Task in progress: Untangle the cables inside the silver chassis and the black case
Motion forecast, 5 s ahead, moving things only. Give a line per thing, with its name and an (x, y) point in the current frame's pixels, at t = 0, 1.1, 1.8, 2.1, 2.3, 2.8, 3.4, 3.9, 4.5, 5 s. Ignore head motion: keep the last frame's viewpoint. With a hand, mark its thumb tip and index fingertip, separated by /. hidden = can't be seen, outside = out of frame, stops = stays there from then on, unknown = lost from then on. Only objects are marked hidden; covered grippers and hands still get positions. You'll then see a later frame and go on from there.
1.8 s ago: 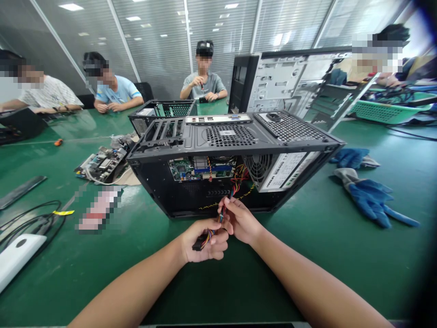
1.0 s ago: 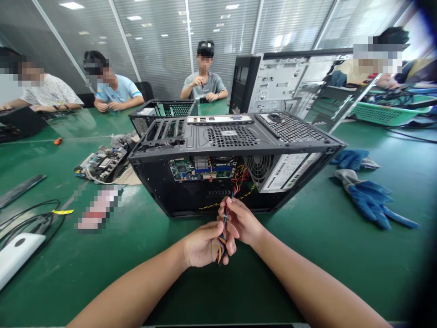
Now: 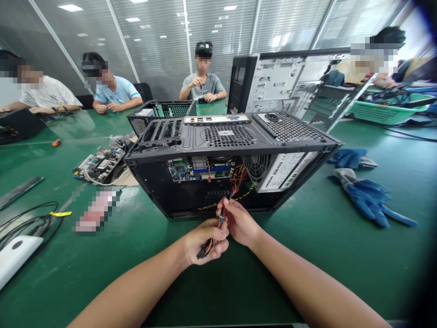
multicolored power cable bundle with black connector: (221, 222) (221, 222) (224, 223) (223, 223) (225, 223) (222, 221) (223, 220) (220, 217) (220, 215) (221, 211)
left hand: (225, 236)/(217, 234) (223, 236)/(216, 236) (225, 227)/(229, 236) (221, 234)/(225, 235) (226, 242)/(226, 238) (224, 247)/(220, 235) (225, 235)/(227, 231) (219, 229)/(220, 232) (215, 225)/(218, 229) (216, 223)/(213, 229)
right hand: (224, 199)/(221, 207) (224, 199)/(221, 206) (224, 199)/(221, 206) (225, 199)/(221, 206) (225, 199)/(221, 206) (224, 199)/(221, 207) (224, 198)/(220, 207) (224, 198)/(222, 206) (225, 200)/(222, 206) (218, 209)/(215, 215)

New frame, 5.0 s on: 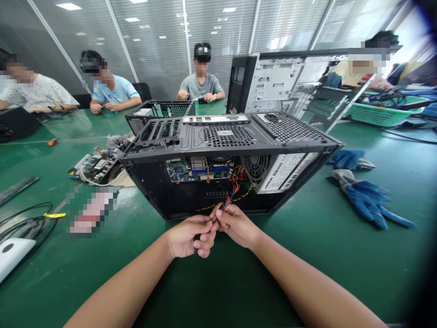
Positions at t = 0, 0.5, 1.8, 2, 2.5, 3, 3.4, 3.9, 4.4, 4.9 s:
left hand: (214, 225)/(211, 231) (218, 223)/(216, 229) (221, 226)/(214, 232) (218, 226)/(217, 231) (221, 227)/(214, 232) (224, 228)/(214, 233) (223, 229)/(216, 234) (222, 229)/(216, 235) (223, 229)/(216, 235) (224, 225)/(215, 231)

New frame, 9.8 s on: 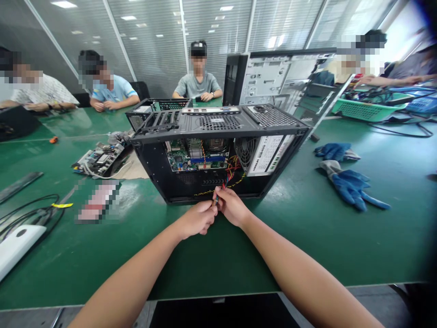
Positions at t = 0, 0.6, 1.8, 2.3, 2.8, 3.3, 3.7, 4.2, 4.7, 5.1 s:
left hand: (219, 208)/(214, 214) (220, 207)/(215, 214) (214, 218)/(229, 209) (214, 203)/(214, 213) (214, 204)/(218, 210) (215, 204)/(215, 213) (216, 204)/(215, 212) (212, 205)/(211, 208) (215, 203)/(213, 212) (214, 206)/(213, 210)

